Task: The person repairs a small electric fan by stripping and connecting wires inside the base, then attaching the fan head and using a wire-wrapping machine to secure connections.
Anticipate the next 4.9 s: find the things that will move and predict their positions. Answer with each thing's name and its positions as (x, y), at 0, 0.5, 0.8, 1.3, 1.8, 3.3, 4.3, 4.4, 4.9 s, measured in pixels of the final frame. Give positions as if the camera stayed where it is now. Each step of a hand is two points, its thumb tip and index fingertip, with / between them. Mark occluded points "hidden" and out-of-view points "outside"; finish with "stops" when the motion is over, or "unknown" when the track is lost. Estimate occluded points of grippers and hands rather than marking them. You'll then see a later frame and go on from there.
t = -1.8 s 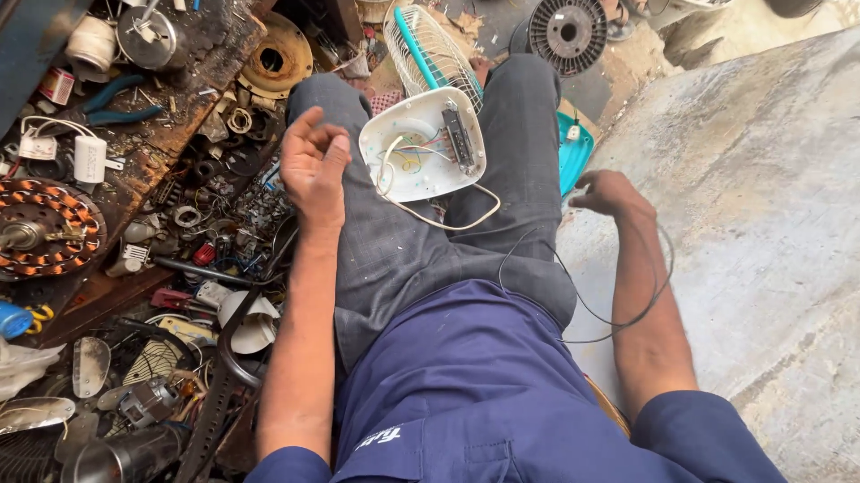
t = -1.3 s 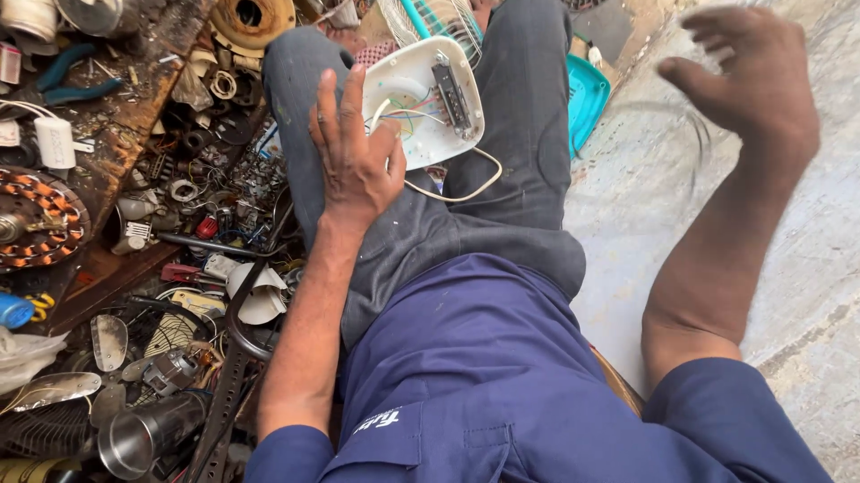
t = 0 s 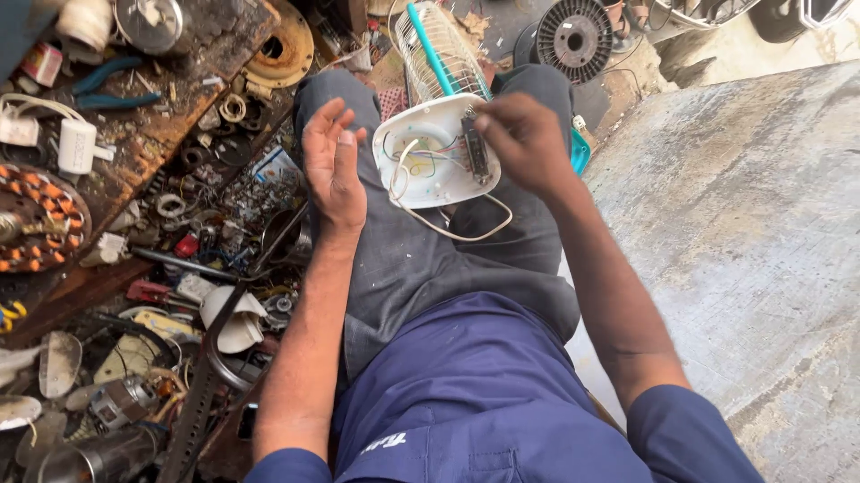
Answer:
white and teal table fan: (437, 129) (433, 132) (434, 129) (437, 125) (456, 111) (474, 109) (489, 112) (489, 112) (487, 106)
left hand: (350, 136)/(336, 105) (349, 136)/(345, 111) (340, 128)/(342, 109) (374, 123)/(371, 108) (330, 114)/(324, 92) (428, 91)/(437, 106) (450, 126)/(456, 109) (451, 125)/(457, 106) (395, 73)/(409, 86)
right hand: (488, 111)/(494, 95) (483, 110)/(473, 140) (481, 108)/(462, 135) (481, 88)/(454, 110) (522, 70)/(478, 92) (544, 76)/(498, 92) (567, 87)/(523, 90) (564, 84)/(519, 87) (560, 71)/(520, 86)

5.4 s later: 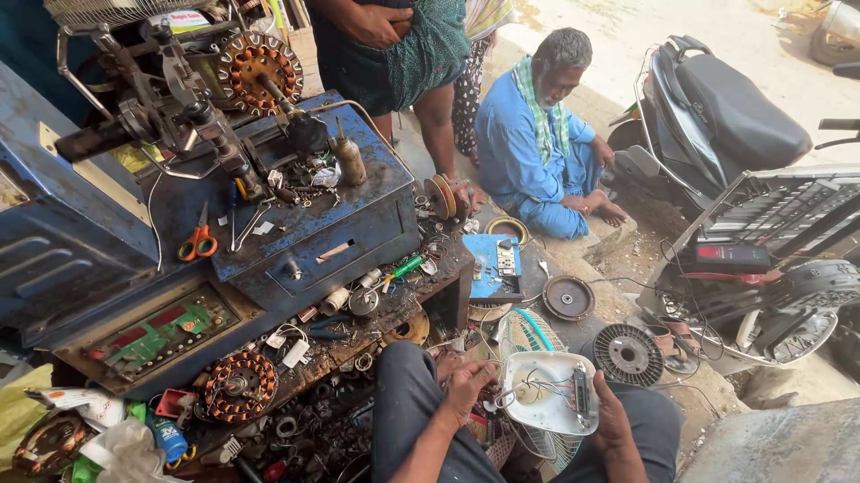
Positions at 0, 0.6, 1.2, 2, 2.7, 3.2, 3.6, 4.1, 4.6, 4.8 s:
white and teal table fan: (547, 384) (547, 385) (546, 386) (547, 384) (549, 386) (547, 387) (559, 373) (589, 321) (693, 369) (638, 370)
left hand: (499, 363)/(504, 360) (512, 385)/(511, 368) (508, 381)/(511, 373) (499, 363)/(510, 366) (512, 382)/(514, 382) (525, 395)/(529, 371) (543, 373)/(537, 354) (571, 321)/(543, 285) (835, 324)/(824, 302) outside
right hand: (597, 362)/(567, 368) (601, 363)/(568, 372) (598, 362)/(566, 373) (605, 366)/(570, 368) (603, 366)/(571, 372) (606, 366)/(571, 371) (649, 374)/(589, 366) (642, 397)/(651, 383) (828, 399)/(734, 338) (709, 397)/(635, 352)

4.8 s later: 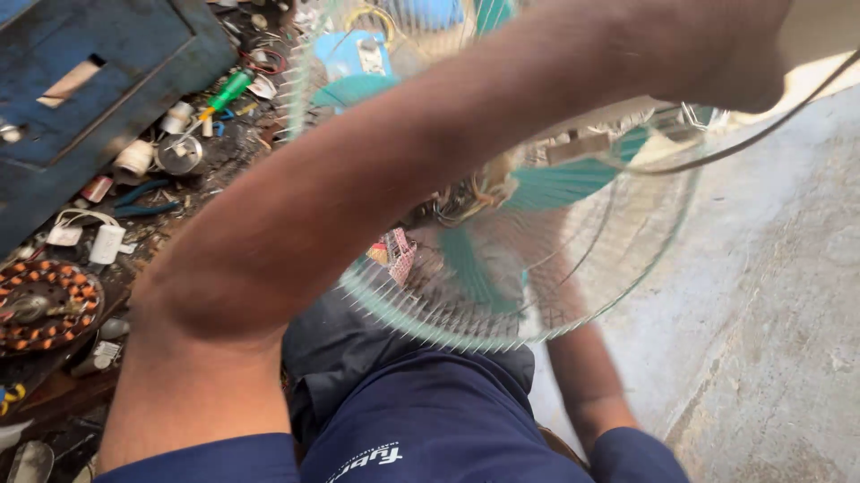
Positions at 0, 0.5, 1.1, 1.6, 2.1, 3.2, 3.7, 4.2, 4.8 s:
white and teal table fan: (517, 168) (461, 204) (457, 182) (452, 147) (458, 142) (459, 151) (457, 157) (414, 164) (390, 184)
left hand: (754, 60)/(758, 29) (557, 165)/(545, 119) (471, 145)/(456, 120) (412, 211)/(395, 158) (419, 216)/(406, 156) (433, 219)/(436, 196) (443, 215)/(442, 217) (464, 207)/(464, 194) (451, 204)/(458, 178)
right hand: (583, 180)/(514, 150) (526, 208)/(472, 199) (512, 211)/(519, 193) (423, 225)/(432, 201) (425, 236)/(436, 220) (455, 233)/(455, 223) (469, 225)/(457, 224) (472, 216)/(459, 203) (469, 209)/(461, 202)

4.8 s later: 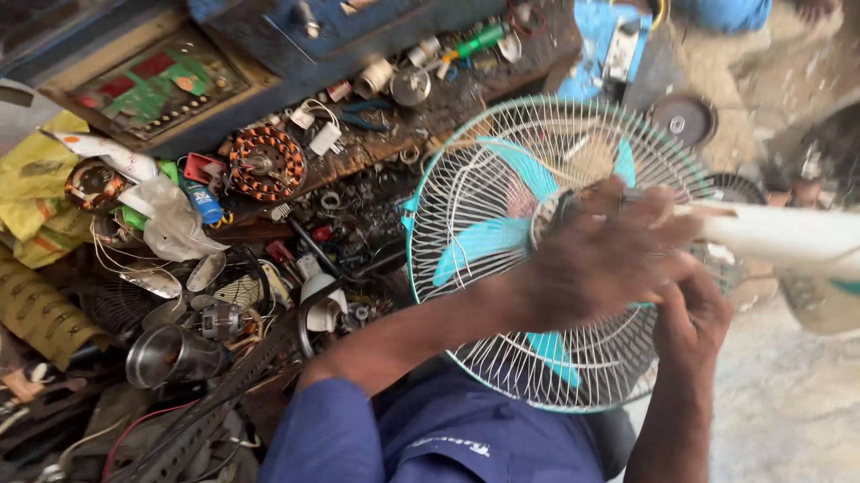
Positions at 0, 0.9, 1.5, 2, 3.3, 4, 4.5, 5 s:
white and teal table fan: (598, 215) (628, 227) (622, 228) (607, 217) (594, 218) (606, 218) (615, 216) (614, 218)
orange-handled scissors: hidden outside (641, 312) (664, 283) (643, 319) (631, 327) (642, 328) (641, 323)
left hand: (656, 271)/(685, 249) outside (666, 277)/(662, 308) (612, 273)/(632, 255) (601, 250)/(577, 258) (615, 269)/(608, 268) (620, 261)/(616, 258) (616, 270)/(614, 268)
right hand: (662, 274)/(656, 260) (622, 252)/(649, 247) (650, 318)/(616, 291) (653, 313)/(659, 246) (655, 359)/(623, 297) (644, 372)/(612, 307) (663, 377)/(616, 315) (648, 365)/(614, 306)

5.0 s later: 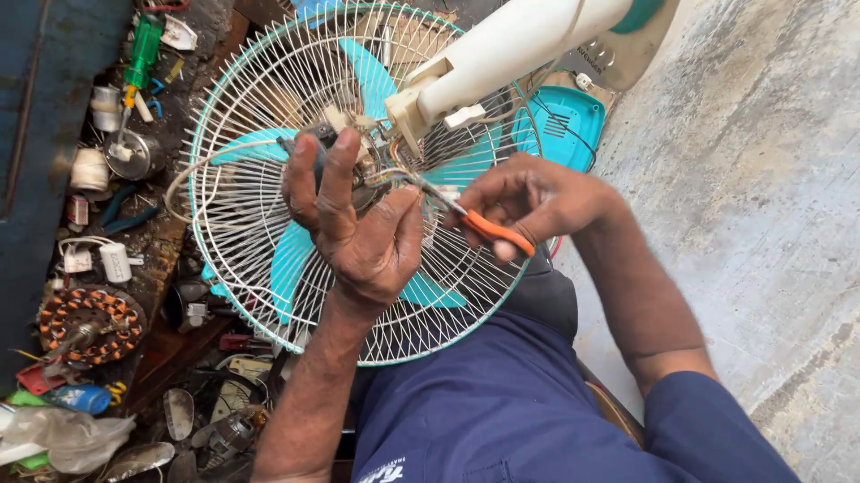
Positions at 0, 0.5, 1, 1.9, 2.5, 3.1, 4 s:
orange-handled scissors: (477, 221) (489, 225) (491, 226) (472, 226) (468, 215) (465, 212) (449, 217)
left hand: (418, 194)/(410, 197) (414, 191)/(404, 195) (417, 194)/(412, 198) (414, 202)/(408, 207) (406, 208)/(401, 212) (411, 208)/(405, 213) (397, 201)/(399, 201)
right hand: (503, 258)/(450, 221) (526, 254)/(467, 226) (533, 256)/(472, 228) (500, 255)/(447, 220) (497, 236)/(444, 210) (499, 239)/(443, 212) (477, 248)/(428, 211)

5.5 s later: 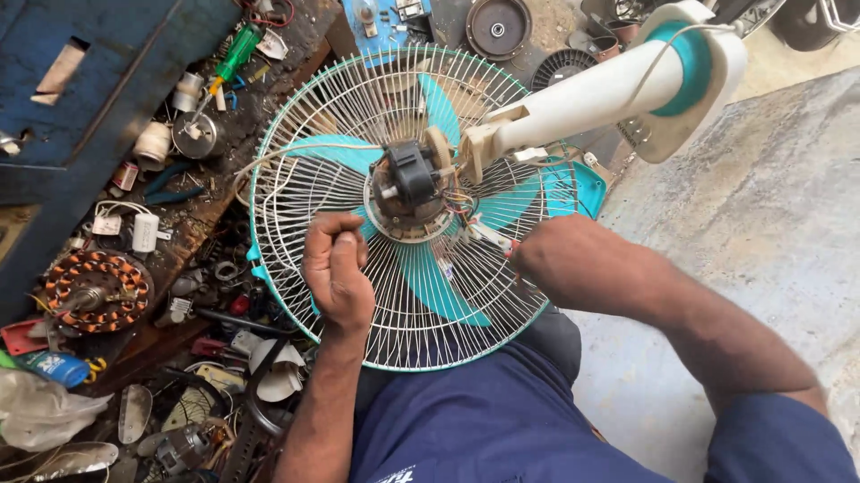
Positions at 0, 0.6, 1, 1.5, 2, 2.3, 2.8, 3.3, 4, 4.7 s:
left hand: (350, 235)/(359, 224) (380, 243)/(378, 234) (398, 228)/(403, 207) (435, 207)/(434, 198) (436, 196)/(422, 202) (437, 195)/(437, 183) (431, 191)/(435, 178) (444, 183)/(435, 184) (450, 174)/(448, 161) (393, 188)/(408, 166)
right hand: (533, 264)/(533, 267) (458, 231)/(468, 214) (450, 218)/(452, 217) (457, 205)/(453, 189) (457, 210)/(456, 193) (457, 211)/(456, 197) (453, 207)/(444, 190) (467, 202)/(457, 191) (461, 210)/(459, 189) (469, 213)/(472, 199)

